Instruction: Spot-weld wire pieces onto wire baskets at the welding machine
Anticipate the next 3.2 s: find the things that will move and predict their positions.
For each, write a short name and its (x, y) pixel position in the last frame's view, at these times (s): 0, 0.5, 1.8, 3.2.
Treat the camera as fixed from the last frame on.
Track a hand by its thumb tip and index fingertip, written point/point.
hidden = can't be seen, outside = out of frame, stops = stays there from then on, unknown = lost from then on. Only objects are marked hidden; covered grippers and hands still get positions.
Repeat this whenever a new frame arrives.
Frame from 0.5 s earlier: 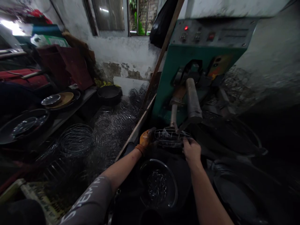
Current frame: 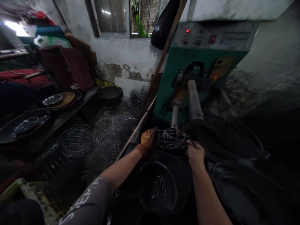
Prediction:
left hand: (161, 142)/(157, 128) (158, 147)/(156, 130) (164, 142)/(164, 128) (163, 140)/(166, 128)

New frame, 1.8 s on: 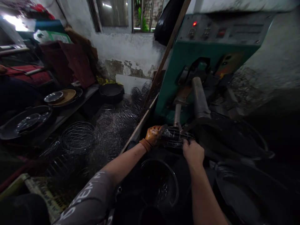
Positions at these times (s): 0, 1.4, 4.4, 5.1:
left hand: (166, 141)/(166, 126) (166, 138)/(168, 126) (162, 141)/(159, 128) (168, 141)/(164, 128)
right hand: (185, 140)/(187, 142) (186, 141)/(186, 142) (178, 141)/(179, 142) (186, 139)/(184, 141)

